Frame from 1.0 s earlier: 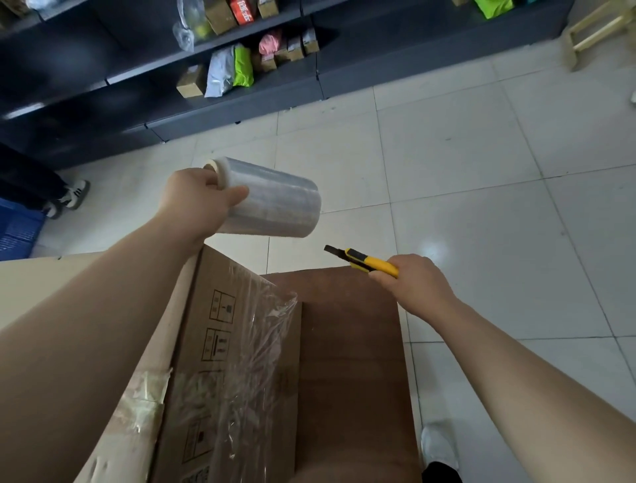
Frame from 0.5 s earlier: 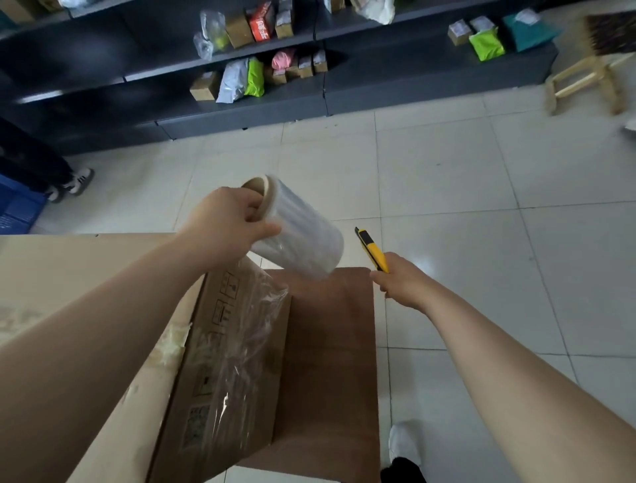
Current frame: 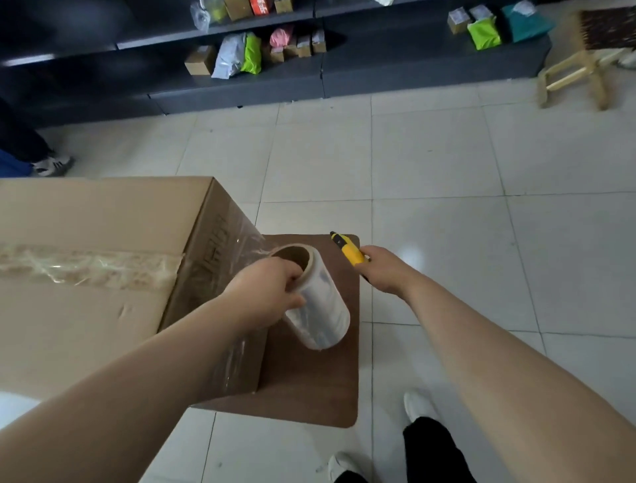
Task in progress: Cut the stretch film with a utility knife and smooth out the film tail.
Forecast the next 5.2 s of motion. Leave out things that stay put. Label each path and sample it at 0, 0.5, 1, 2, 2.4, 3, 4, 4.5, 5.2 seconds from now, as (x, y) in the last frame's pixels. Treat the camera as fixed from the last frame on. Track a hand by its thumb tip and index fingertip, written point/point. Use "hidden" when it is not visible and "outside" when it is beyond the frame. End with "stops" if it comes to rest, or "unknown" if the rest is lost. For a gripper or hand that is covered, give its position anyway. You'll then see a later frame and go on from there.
yellow and black utility knife: (354, 254) (328, 268) (335, 276) stops
clear stretch film tail: (241, 254) (241, 254) (241, 254) (254, 248) (251, 240) (254, 239) stops
left hand: (304, 298)/(288, 295) (305, 308)/(304, 300) (295, 282)/(297, 272) (256, 199)/(252, 192) (231, 179)/(223, 180) (223, 181)/(223, 188) (241, 199)/(224, 189) (238, 200)/(223, 191) (237, 194)/(223, 191)
right hand: (358, 263)/(359, 270) (333, 281)/(335, 265) (322, 258)/(315, 252) (265, 217)/(263, 219) (249, 204)/(251, 205) (276, 205)/(262, 197) (277, 248)/(266, 236) (272, 245)/(266, 233) (268, 238)/(268, 238)

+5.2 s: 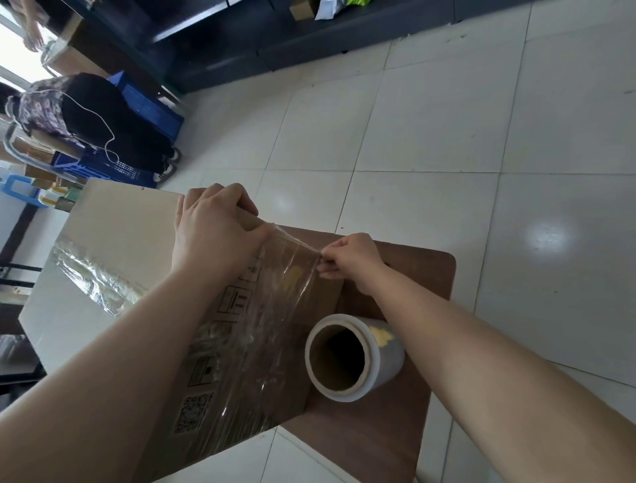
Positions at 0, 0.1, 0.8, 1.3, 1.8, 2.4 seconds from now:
clear stretch film tail: (288, 273) (288, 272) (275, 277) (266, 282) (286, 276) (272, 278)
left hand: (271, 219)/(254, 217) (271, 217)/(254, 216) (224, 203)/(242, 183) stops
right hand: (325, 255)/(324, 256) (335, 249)/(325, 246) (285, 256)/(296, 233) (282, 247)/(302, 221) (311, 233)/(328, 240) (289, 240)/(295, 242)

